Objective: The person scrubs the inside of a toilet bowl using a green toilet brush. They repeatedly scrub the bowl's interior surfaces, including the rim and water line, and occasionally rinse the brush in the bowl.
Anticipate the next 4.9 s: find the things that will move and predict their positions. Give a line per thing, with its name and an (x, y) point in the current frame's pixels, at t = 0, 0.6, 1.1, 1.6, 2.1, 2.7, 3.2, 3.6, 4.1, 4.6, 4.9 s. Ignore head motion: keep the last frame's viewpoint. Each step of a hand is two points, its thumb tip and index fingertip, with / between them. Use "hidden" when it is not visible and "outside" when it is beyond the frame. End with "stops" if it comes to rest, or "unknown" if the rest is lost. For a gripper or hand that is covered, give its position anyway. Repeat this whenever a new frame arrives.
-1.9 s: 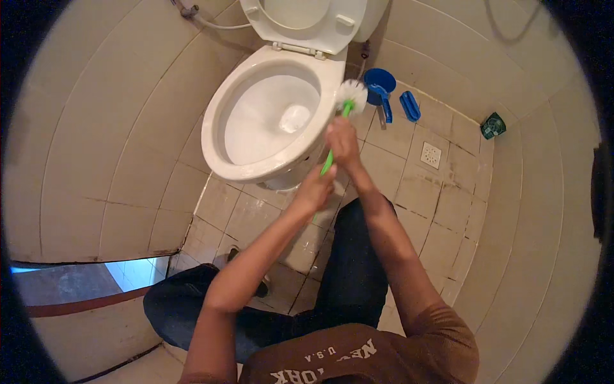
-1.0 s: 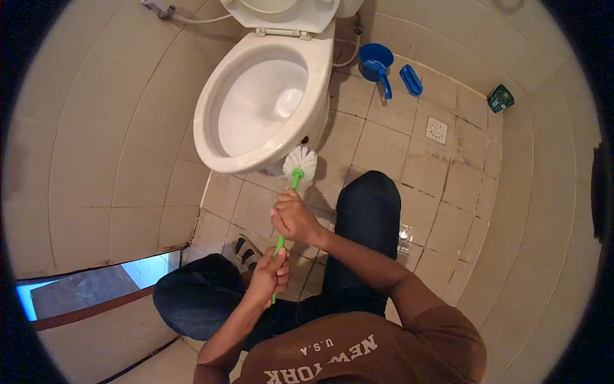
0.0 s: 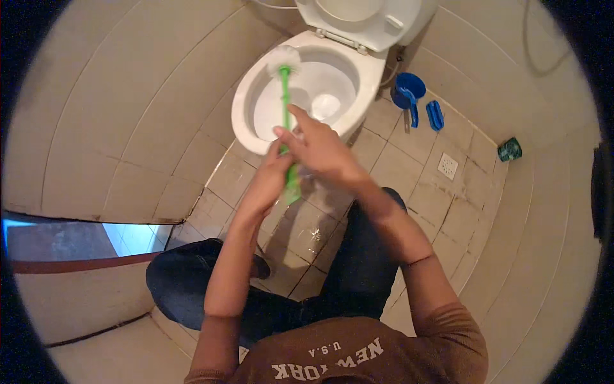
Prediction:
green toilet brush with white bristles: (286, 113) (337, 100) (358, 123) (386, 159) (335, 175) (331, 174) (297, 189) (295, 179) (297, 179) (314, 197) (311, 193)
left hand: (289, 143)/(294, 138) (283, 113)/(285, 100) (272, 111)/(259, 90) (271, 110)/(259, 91) (271, 113)/(262, 93) (230, 107)/(225, 90) (178, 132)/(184, 120) (190, 144)/(193, 134) (190, 146)/(195, 138) (183, 131)/(189, 119) (175, 137)/(180, 123)
right hand: (278, 138)/(291, 110) (335, 104)/(336, 102) (416, 138)/(410, 129) (431, 170)/(432, 162) (376, 181)/(378, 175) (347, 181)/(350, 180) (310, 201)/(304, 206) (298, 179)/(291, 183) (305, 184)/(299, 192) (321, 201)/(315, 207) (319, 199)/(314, 204)

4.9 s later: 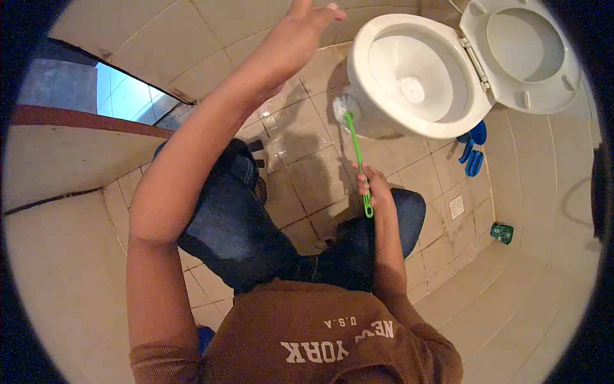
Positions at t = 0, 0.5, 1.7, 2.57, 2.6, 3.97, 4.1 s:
green toilet brush with white bristles: (358, 154) (390, 135) (416, 93) (414, 107) (415, 106) (443, 66) (444, 94)
left hand: (336, 8)/outside (334, 1)/outside outside (236, 34)/(233, 19) (251, 33)/(247, 17) (387, 63)/(388, 36) (384, 64)/(389, 38)
right hand: (363, 164)/(353, 165) (416, 183)/(402, 186) (438, 120)/(430, 100) (436, 131)/(430, 124) (436, 132)/(431, 127) (448, 89)/(449, 86) (446, 104)/(449, 108)

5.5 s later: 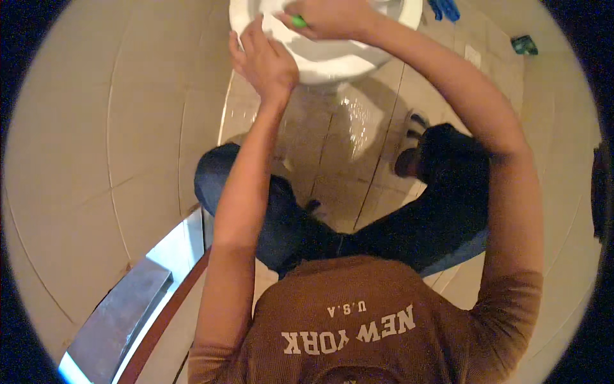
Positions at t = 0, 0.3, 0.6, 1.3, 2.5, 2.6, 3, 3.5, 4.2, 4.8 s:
green toilet brush with white bristles: (307, 18) (350, 3) outside (362, 16) outside outside outside (402, 20) (303, 7) outside
left hand: (274, 40)/(262, 17) (270, 44)/(250, 17) stops
right hand: (281, 27)/(301, 21) (291, 36)/(317, 38) (324, 39)/(338, 28) (328, 45)/(352, 46) outside outside outside unknown

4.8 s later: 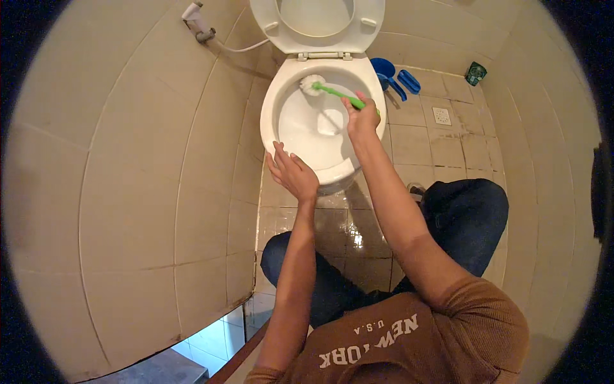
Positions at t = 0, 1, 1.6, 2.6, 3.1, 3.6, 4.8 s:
green toilet brush with white bristles: (333, 92) (340, 99) (329, 132) (304, 112) (336, 125) (327, 132) (347, 127)
right hand: (356, 93)/(353, 91) (344, 127)/(346, 126) (367, 110)/(372, 122) (308, 111)/(309, 119) (364, 97)/(365, 106) (369, 99)/(371, 107) (335, 160)/(335, 154)

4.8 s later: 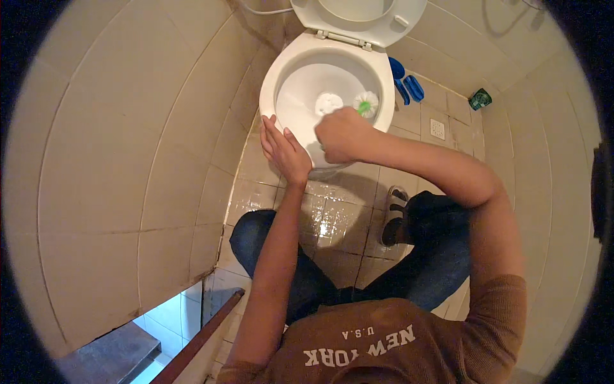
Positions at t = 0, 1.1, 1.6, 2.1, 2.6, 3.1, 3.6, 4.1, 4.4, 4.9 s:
green toilet brush with white bristles: (357, 114) (352, 102) (338, 119) (356, 92) (338, 120) (314, 79) (329, 90) (350, 131) (343, 123) (322, 96)
right hand: (336, 145)/(336, 139) (347, 42)/(345, 52) (374, 107)/(373, 108) (345, 112)/(345, 108) (355, 95)/(354, 99) (307, 84)/(305, 79) (317, 83)/(321, 85) (358, 131)/(361, 134) (354, 116)/(352, 125) (340, 124)/(334, 118)

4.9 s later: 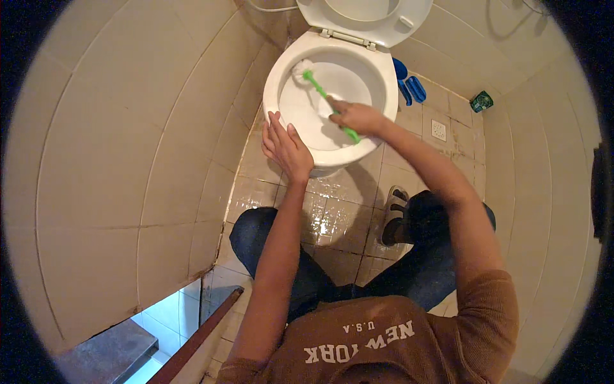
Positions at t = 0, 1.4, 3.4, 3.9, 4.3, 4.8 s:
green toilet brush with white bristles: (324, 95) (332, 74) (334, 90) (361, 122) (345, 116) (353, 81)
right hand: (342, 124)/(335, 118) (329, 76)/(325, 79) (336, 90)/(335, 94) (368, 107)/(364, 116) (375, 99)/(367, 113) (335, 37)/(337, 46)

